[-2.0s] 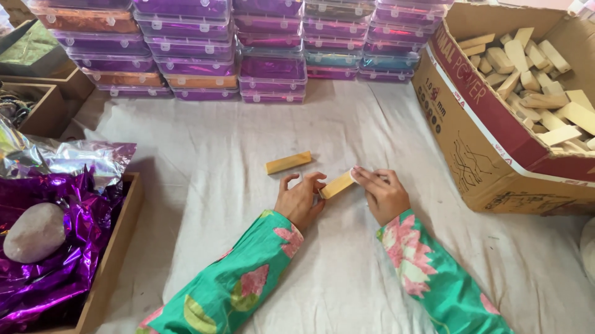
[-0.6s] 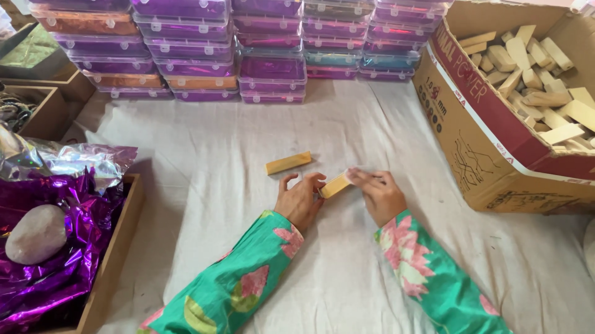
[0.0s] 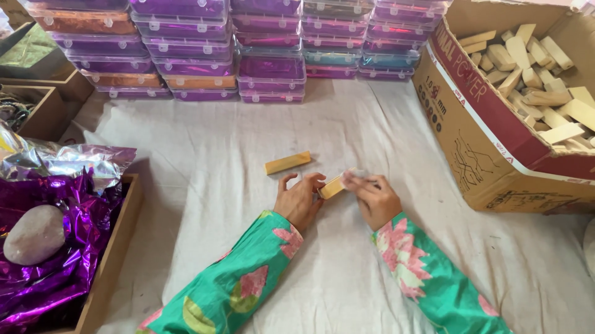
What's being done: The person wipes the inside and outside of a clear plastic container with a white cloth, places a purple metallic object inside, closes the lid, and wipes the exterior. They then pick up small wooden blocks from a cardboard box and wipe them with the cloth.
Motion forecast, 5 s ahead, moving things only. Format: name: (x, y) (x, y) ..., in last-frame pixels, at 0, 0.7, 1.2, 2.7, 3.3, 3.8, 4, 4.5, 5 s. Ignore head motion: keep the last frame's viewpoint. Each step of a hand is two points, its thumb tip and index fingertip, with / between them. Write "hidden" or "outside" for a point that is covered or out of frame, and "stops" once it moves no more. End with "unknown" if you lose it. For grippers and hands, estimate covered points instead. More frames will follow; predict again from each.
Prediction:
small white cloth: (352, 175) (335, 185) (335, 186) (333, 187) (336, 187) (330, 189) (352, 175) stops
right hand: (360, 193)/(344, 179) (344, 204)/(324, 191) (346, 204)/(327, 192) (343, 206)/(324, 193) (349, 203)/(330, 192) (342, 206)/(325, 196) (365, 188)/(348, 172) (364, 189)/(348, 174) (360, 189)/(346, 174)

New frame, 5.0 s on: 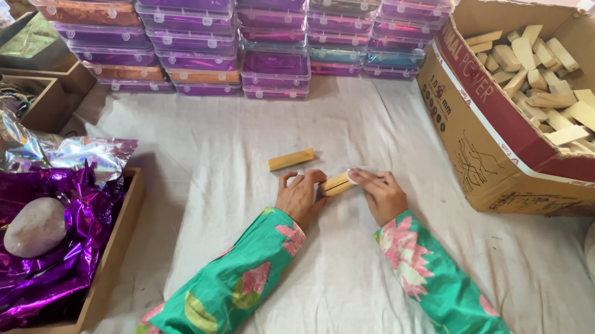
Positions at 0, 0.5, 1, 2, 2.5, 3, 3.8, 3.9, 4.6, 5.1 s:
small white cloth: (353, 175) (354, 173) (332, 186) (335, 185) (334, 184) (338, 181) (352, 176) (354, 173) (334, 183) (333, 184)
right hand: (364, 187)/(350, 172) (366, 185)/(351, 170) (346, 206)/(325, 194) (346, 203)/(326, 190) (347, 205)/(326, 192) (350, 201)/(330, 188) (364, 188)/(350, 174) (366, 186)/(352, 172) (349, 201)/(327, 190) (349, 202)/(329, 188)

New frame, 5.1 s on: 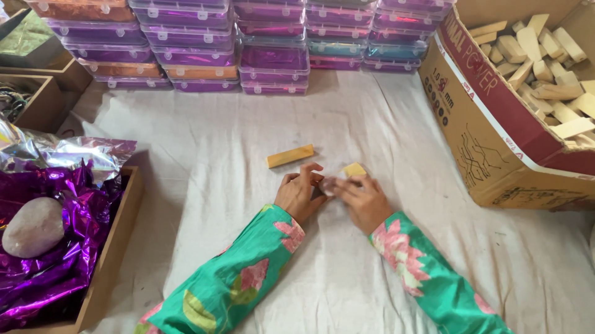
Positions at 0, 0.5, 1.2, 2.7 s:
small white cloth: (333, 182) (341, 178) (353, 175) (345, 177)
right hand: (349, 199)/(329, 186) (354, 196)/(336, 182) (368, 188)/(349, 169) (357, 193)/(338, 179)

